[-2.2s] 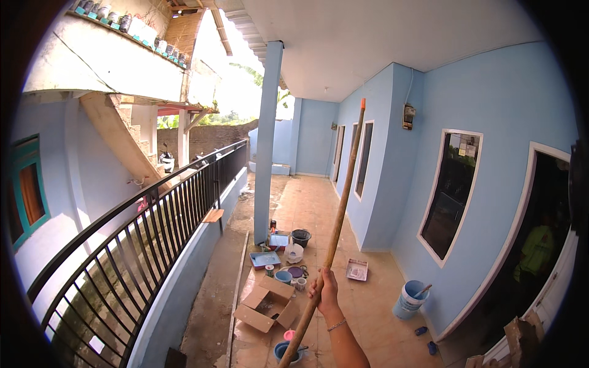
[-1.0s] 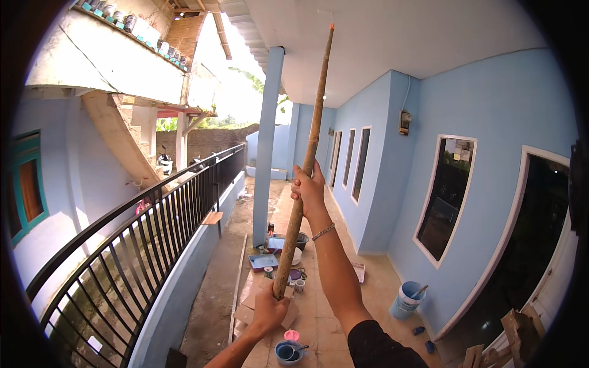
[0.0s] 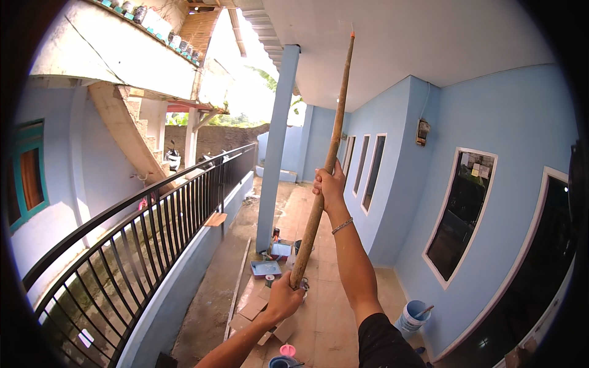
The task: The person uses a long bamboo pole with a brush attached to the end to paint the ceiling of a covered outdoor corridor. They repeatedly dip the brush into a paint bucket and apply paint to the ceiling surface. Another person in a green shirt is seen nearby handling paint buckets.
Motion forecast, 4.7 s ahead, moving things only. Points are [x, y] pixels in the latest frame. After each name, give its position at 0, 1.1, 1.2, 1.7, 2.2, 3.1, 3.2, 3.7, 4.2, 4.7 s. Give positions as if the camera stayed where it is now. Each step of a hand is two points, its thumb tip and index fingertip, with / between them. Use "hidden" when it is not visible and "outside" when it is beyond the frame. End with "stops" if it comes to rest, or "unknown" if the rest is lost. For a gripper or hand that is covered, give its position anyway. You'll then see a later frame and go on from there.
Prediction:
long bamboo pole with paint roller: [332, 155] [289, 216] [287, 214] [317, 158] [324, 143] [270, 175] [257, 183] [244, 193] [271, 165] [308, 137]
left hand: [302, 289]/[297, 279] outside outside [281, 300]/[276, 292] [301, 247]/[298, 242] [226, 355]/[221, 347] outside/[208, 365] outside [230, 338]/[224, 330] [283, 239]/[279, 233]
right hand: [317, 171]/[327, 157] [232, 310]/[265, 273] [239, 294]/[269, 258] [302, 173]/[313, 156] [314, 153]/[319, 143] [236, 230]/[260, 202] [216, 255]/[243, 223] [188, 305]/[214, 271] [244, 209]/[263, 184] [298, 148]/[304, 139]

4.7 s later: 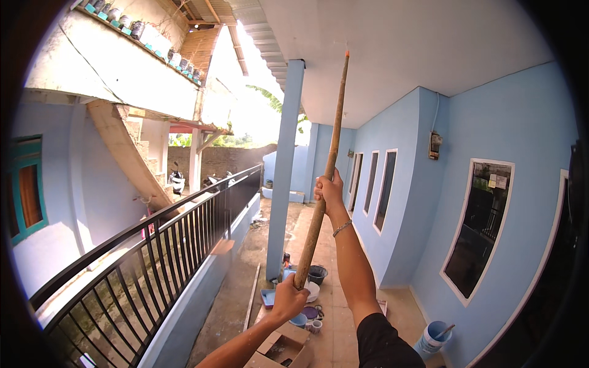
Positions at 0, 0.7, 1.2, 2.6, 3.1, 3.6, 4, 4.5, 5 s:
long bamboo pole with paint roller: [331, 166] [310, 196] [269, 245] outside [372, 359] [371, 355] outside [372, 364] outside
left hand: [306, 290]/[300, 282] [266, 359]/[260, 351] outside outside outside outside outside outside outside
right hand: [318, 178]/[324, 167] [283, 247]/[300, 220] outside/[222, 349] outside outside [360, 365]/outside outside outside outside

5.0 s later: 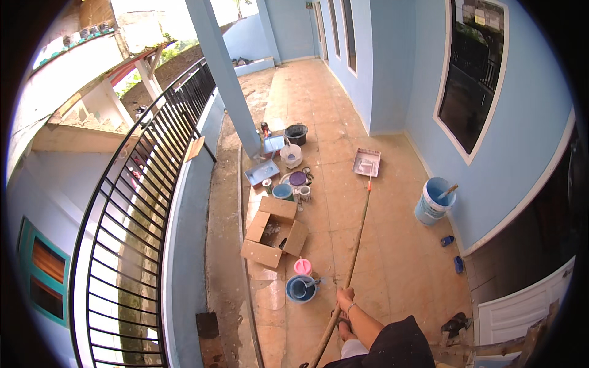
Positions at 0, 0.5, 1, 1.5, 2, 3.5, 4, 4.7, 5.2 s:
long bamboo pole with paint roller: [352, 267] [292, 161] [156, 98] [207, 6] [208, 15] outside [171, 7] hidden hidden
left hand: outside [275, 362]/[272, 354] [255, 346]/[248, 336] [259, 247]/[249, 235] [275, 270]/[265, 259] [237, 262]/[227, 247] [234, 271]/[225, 257] outside outside
right hand: [339, 287]/[342, 291] [280, 255]/[283, 244] [164, 185]/[184, 138] [202, 24]/[216, 15] [192, 73]/[222, 20] [177, 26]/outside [167, 51]/[194, 7] unknown

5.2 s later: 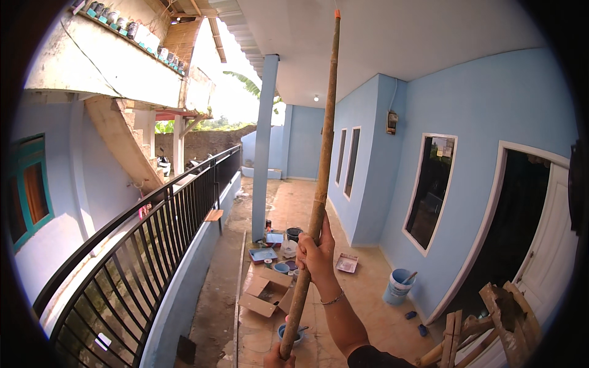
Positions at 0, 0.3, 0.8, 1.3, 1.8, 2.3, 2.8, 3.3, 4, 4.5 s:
long bamboo pole with paint roller: [322, 184] [313, 167] [315, 135] [310, 151] [297, 173] [302, 161] [311, 132] [311, 135] [339, 193] [348, 258]
left hand: [294, 354]/[287, 344] [289, 311]/[283, 304] [299, 223]/[296, 217] [291, 263]/[286, 257] [260, 336]/[256, 333] [278, 286]/[272, 281] [297, 203]/[293, 199] [294, 209]/[290, 207] [276, 344]/[271, 338] [293, 333]/[289, 328]
right hand: [302, 235]/[319, 207] [299, 191]/[313, 168] [306, 143]/[312, 133] [299, 168]/[310, 153] [270, 232]/[289, 207] [289, 179]/[302, 163] [305, 137]/[309, 130] [303, 144]/[309, 136] [313, 235]/[316, 229] [316, 304]/[317, 306]

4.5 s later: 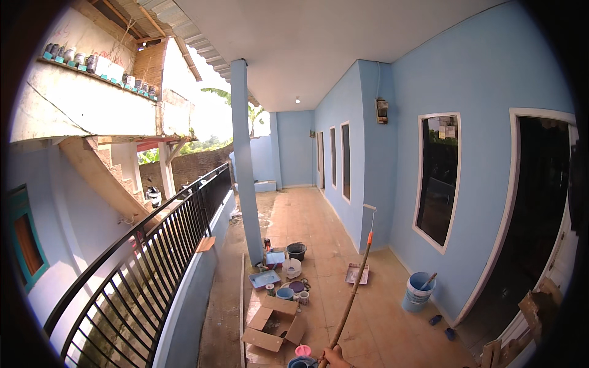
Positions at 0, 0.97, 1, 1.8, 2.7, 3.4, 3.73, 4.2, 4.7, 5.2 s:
long bamboo pole with paint roller: [353, 293] [355, 325] [355, 324] [358, 307] [358, 316] [344, 275] [309, 232] [297, 207] [320, 148] [322, 136]
left hand: outside outside outside outside outside outside outside [294, 351]/[286, 343] [333, 232]/[327, 231] [331, 209]/[326, 206]
right hand: [321, 348]/[323, 349] [346, 336]/[347, 339] [345, 335]/[346, 338] [351, 319]/[354, 320] [352, 328]/[356, 329] [319, 326]/[323, 321] [287, 304]/[289, 296] [283, 239]/[289, 233] [311, 152]/[316, 152] [313, 139]/[317, 138]

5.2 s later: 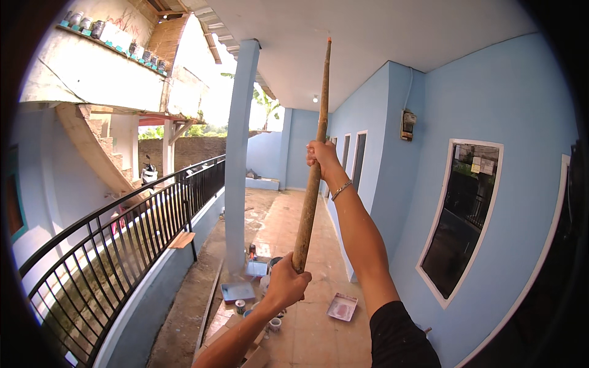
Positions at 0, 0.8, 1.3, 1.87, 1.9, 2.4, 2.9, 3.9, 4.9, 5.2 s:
long bamboo pole with paint roller: [320, 143] [232, 275] hidden hidden hidden [304, 246] [331, 147] [327, 182] [250, 295] [237, 310]
left hand: [307, 274]/[302, 265] outside unknown
right hand: [308, 144]/[314, 144] [218, 271]/[234, 267] unknown

